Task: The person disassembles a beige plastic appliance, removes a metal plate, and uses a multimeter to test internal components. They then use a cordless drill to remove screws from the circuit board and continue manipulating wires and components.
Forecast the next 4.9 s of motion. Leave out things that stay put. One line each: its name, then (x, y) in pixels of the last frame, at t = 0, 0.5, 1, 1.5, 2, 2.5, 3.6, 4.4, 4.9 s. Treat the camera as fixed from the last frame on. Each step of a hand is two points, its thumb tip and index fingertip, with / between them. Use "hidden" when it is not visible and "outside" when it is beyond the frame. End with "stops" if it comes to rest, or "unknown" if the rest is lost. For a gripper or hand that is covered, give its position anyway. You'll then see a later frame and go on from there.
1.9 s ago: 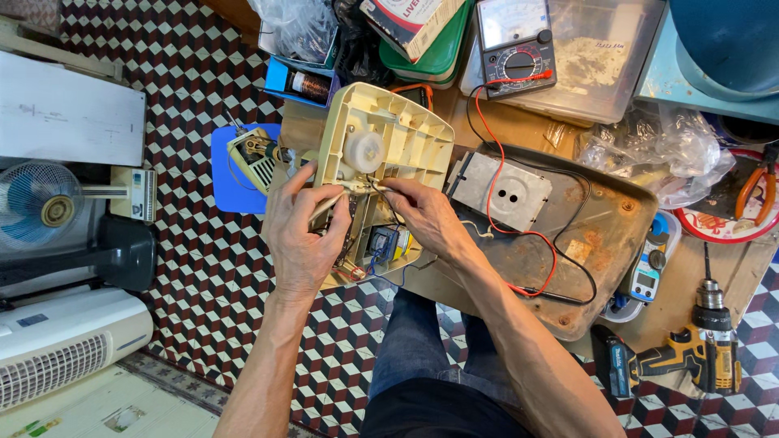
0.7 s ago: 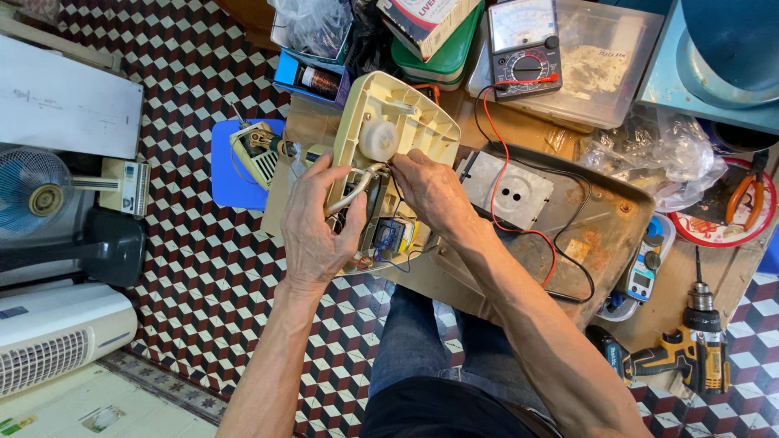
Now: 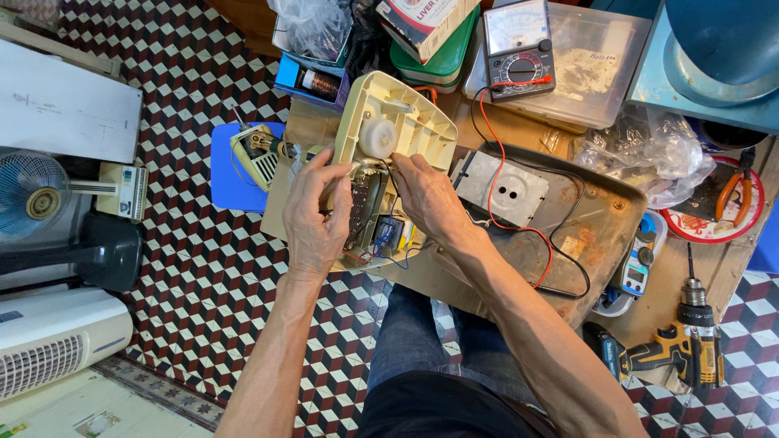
beige plastic appliance base with wiring: (387, 170) (381, 169) (386, 160) (393, 158) (389, 163) (388, 141) (377, 156) (377, 158) (374, 149)
left hand: (348, 178)/(346, 163) (343, 186)/(346, 152) (340, 176)/(328, 147) (340, 171)/(342, 155) (321, 204)/(313, 179) (360, 224)/(362, 206) (349, 210)/(350, 198) (346, 210)/(349, 203) (353, 206)/(358, 203)
right hand: (393, 172)/(391, 157) (420, 232)/(421, 209) (425, 283)/(424, 259) (544, 358)/(547, 339) (518, 359)/(518, 339) (562, 338)/(555, 318) (577, 318)/(566, 304) (575, 310)/(565, 298) (382, 177)/(373, 181)

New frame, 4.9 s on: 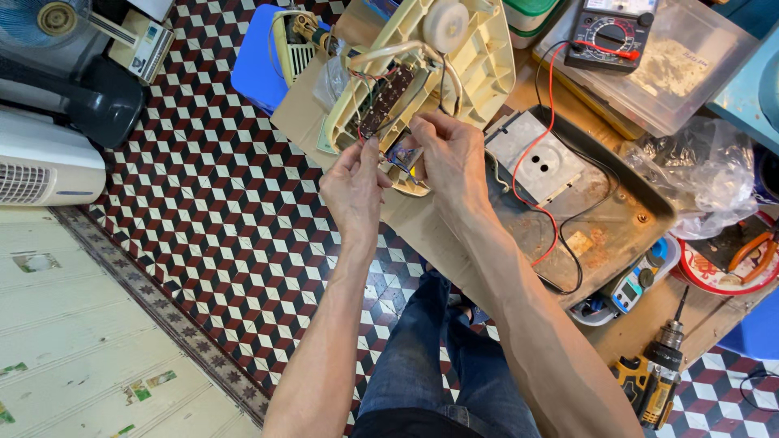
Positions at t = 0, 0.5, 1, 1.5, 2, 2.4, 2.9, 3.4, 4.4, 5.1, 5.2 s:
beige plastic appliance base with wiring: (420, 85) (416, 86) (422, 82) (433, 91) (438, 104) (434, 108) (436, 111) (439, 109) (449, 117) (455, 121) (454, 122)
left hand: (374, 140)/(379, 141) (379, 149)/(384, 146) (376, 150)/(378, 145) (368, 150)/(375, 149) (360, 145)/(365, 143) (349, 151)/(357, 139) (347, 153)/(357, 140) (350, 150)/(360, 138) (355, 153)/(358, 139) stops
right hand: (417, 118)/(405, 121) (413, 114)/(410, 122) (409, 115)/(404, 120) (427, 144)/(416, 148) (530, 306)/(516, 300) (541, 340)/(527, 330) (538, 341)/(524, 331) (545, 334)/(531, 326) (548, 342)/(534, 332) stops

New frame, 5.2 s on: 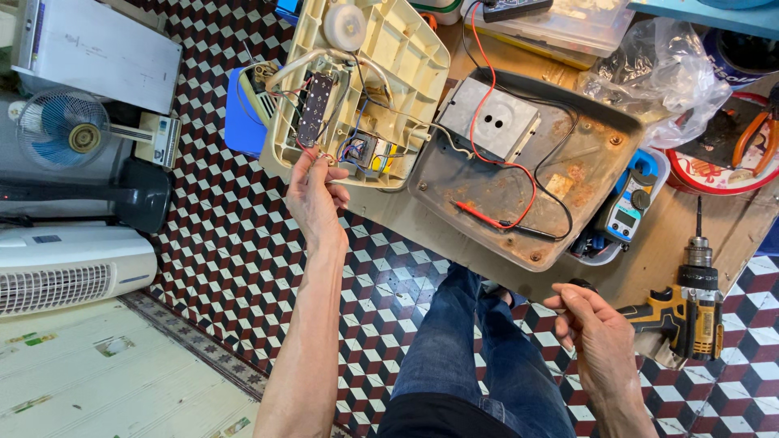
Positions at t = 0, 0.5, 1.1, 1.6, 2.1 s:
beige plastic appliance base with wiring: (360, 90) (331, 75) (295, 115) stops
left hand: (321, 158)/(320, 145) (327, 153)/(327, 139) (369, 183)/(372, 191) (504, 228)/(509, 235) (530, 253)/(524, 250)
right hand: (572, 293)/(557, 288) (576, 279)/(560, 275) (607, 280)/(597, 297) (615, 313)/(598, 308) outside

